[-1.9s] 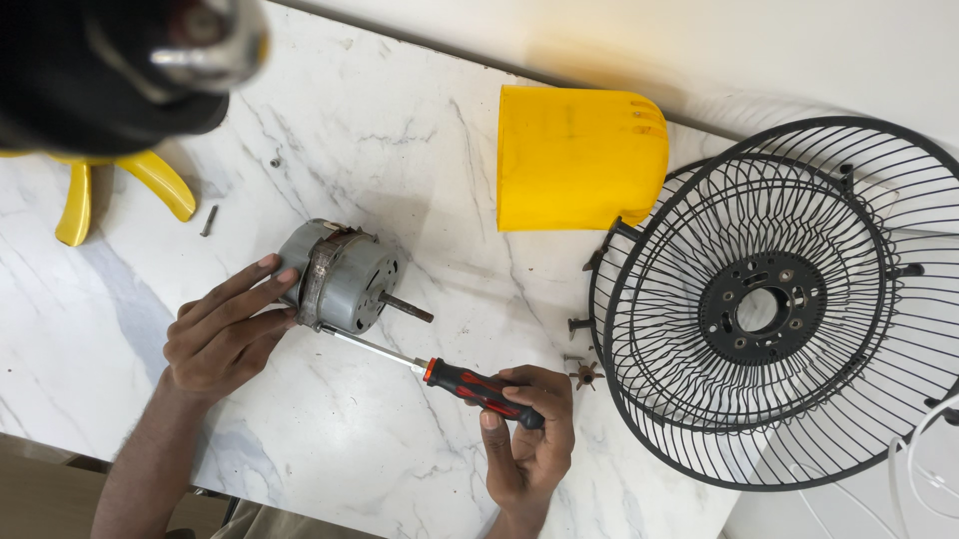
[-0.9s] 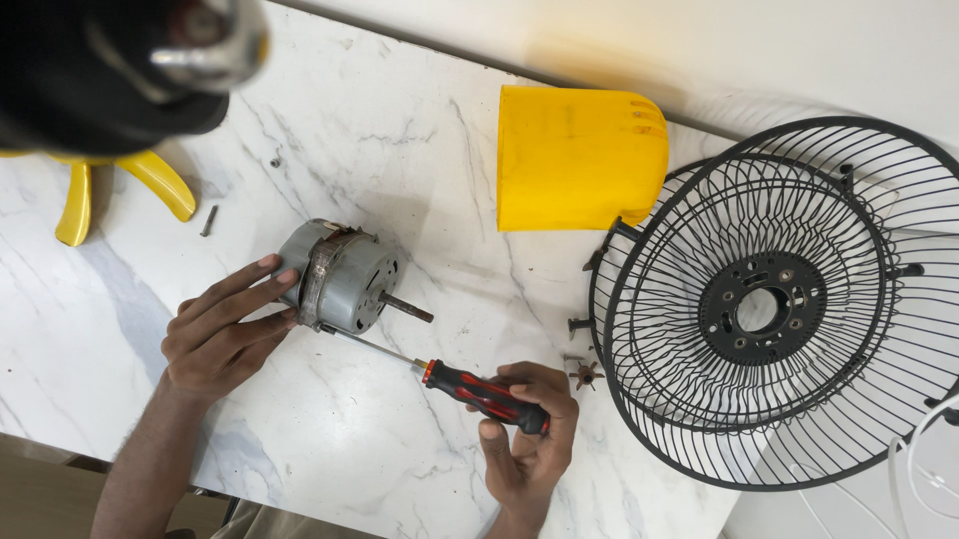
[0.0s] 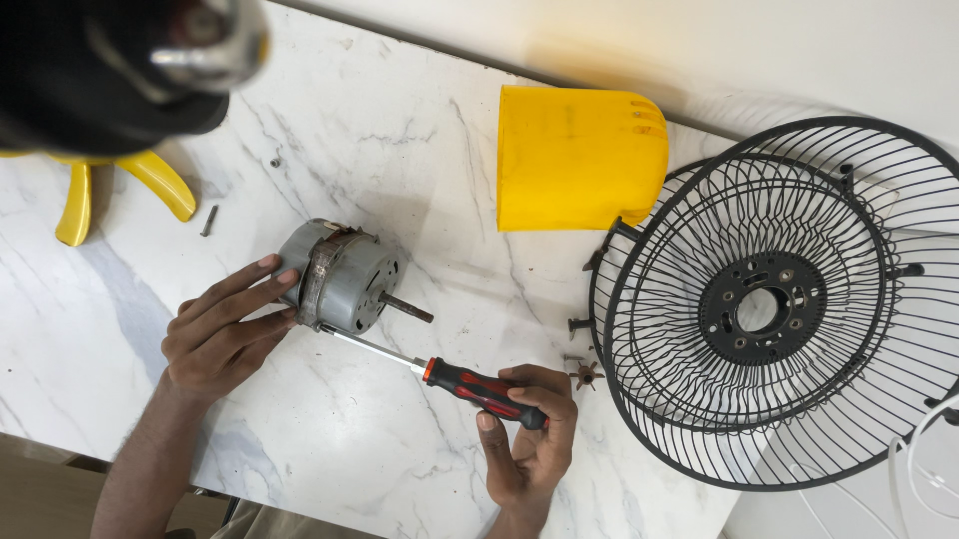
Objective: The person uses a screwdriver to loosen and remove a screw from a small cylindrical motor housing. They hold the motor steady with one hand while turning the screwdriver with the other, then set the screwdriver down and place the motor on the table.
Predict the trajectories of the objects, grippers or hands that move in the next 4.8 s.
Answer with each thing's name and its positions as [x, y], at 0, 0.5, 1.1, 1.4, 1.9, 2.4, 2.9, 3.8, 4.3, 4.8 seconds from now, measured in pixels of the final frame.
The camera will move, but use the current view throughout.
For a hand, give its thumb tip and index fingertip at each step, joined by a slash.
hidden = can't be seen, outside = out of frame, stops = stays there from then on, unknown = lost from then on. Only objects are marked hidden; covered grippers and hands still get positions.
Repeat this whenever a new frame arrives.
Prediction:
red and black screwdriver: [445, 376] [441, 388] [438, 395] [434, 394] [442, 388] [442, 386] [438, 394] [426, 394] [419, 401] [416, 402]
left hand: [299, 317]/[285, 317] [300, 319]/[287, 316] [298, 312]/[283, 316] [298, 314]/[285, 315] [301, 314]/[288, 314] [306, 314]/[294, 316] [305, 319]/[292, 315] [296, 301]/[273, 317] [293, 294]/[273, 315] [290, 293]/[276, 311]
right hand: [483, 413]/[518, 392] [474, 423]/[503, 409] [454, 439]/[500, 405] [449, 436]/[496, 402] [474, 421]/[505, 401] [474, 419]/[510, 399] [452, 425]/[474, 413] [437, 406]/[438, 388] [445, 416]/[440, 385] [432, 413]/[443, 380]

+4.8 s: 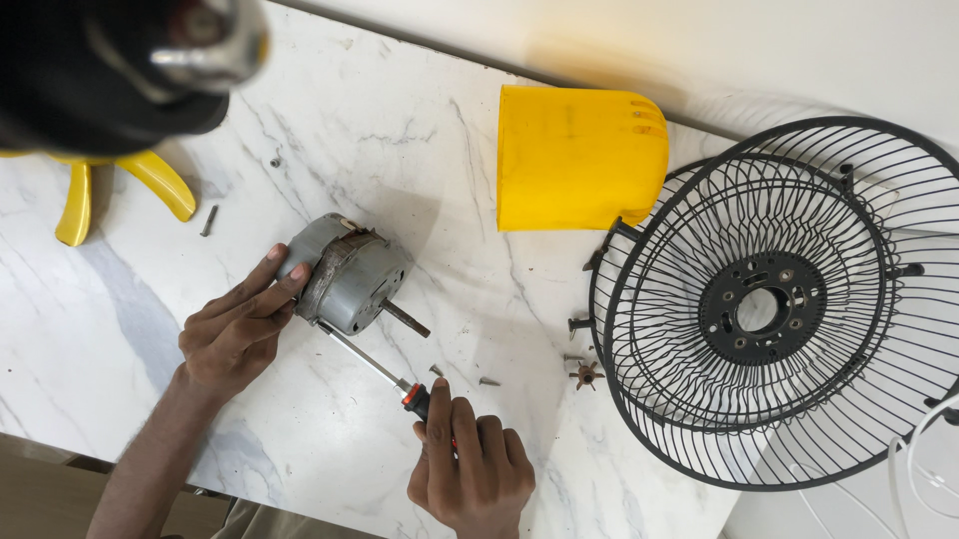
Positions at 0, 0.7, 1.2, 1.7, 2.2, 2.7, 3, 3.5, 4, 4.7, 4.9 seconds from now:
gray cylindrical fan motor: [343, 274] [346, 268] [343, 276] [344, 276] [344, 277] [345, 281] [346, 278] [341, 270] [338, 270] [321, 340] [326, 356]
red and black screwdriver: [418, 401] [378, 405] [347, 413] [337, 418] [336, 413] [331, 419] [336, 412] [485, 385] [519, 351] stops
left hand: [292, 292]/[278, 310] [336, 338]/[303, 282] [338, 319]/[278, 280] [334, 320]/[285, 292] [330, 321]/[282, 287] [326, 318]/[287, 300] [320, 317]/[285, 299] [350, 319]/[292, 268] [352, 322]/[270, 243] [279, 323]/[333, 280] [294, 330]/[352, 312]
right hand: [434, 412]/[445, 379] [387, 414]/[389, 406] [353, 421]/[357, 416] [334, 424]/[353, 416] [324, 413]/[362, 396] [320, 422]/[352, 404] [328, 426]/[339, 405] [475, 393]/[501, 385] [508, 361]/[533, 358] [358, 391]/[406, 349] [350, 402]/[385, 362]

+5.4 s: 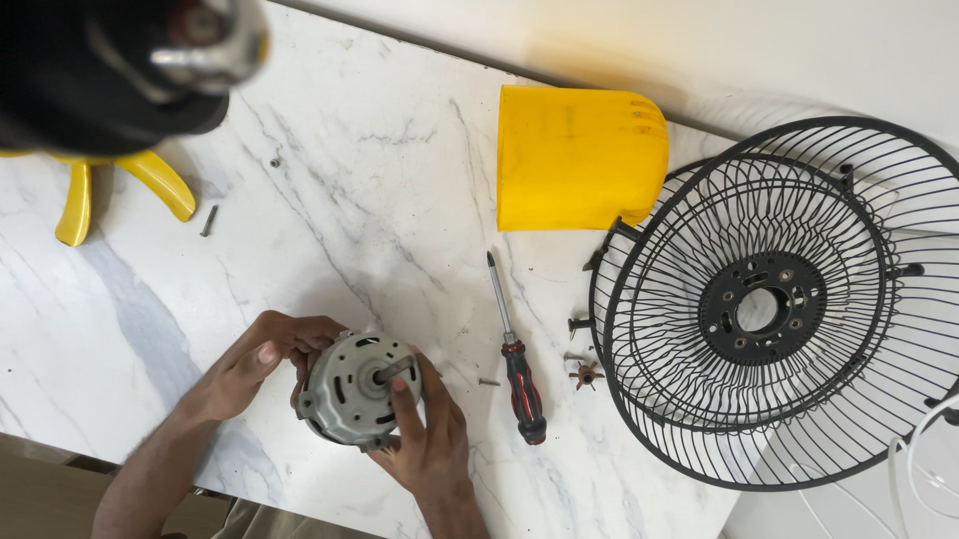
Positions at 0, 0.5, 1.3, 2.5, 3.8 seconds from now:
gray cylindrical fan motor: [357, 388] [372, 366] [363, 341] stops
long metal screw: [210, 220] [210, 220] [210, 220] hidden [297, 415]
left hand: [275, 348]/[355, 346] [321, 394]/[332, 335] [246, 269]/[270, 248] [219, 198]/[211, 203] [278, 399]/[279, 405]
right hand: [348, 419]/[397, 377] [335, 394]/[427, 358] [334, 386]/[423, 338] [405, 382]/[416, 379] [283, 448]/[296, 443]

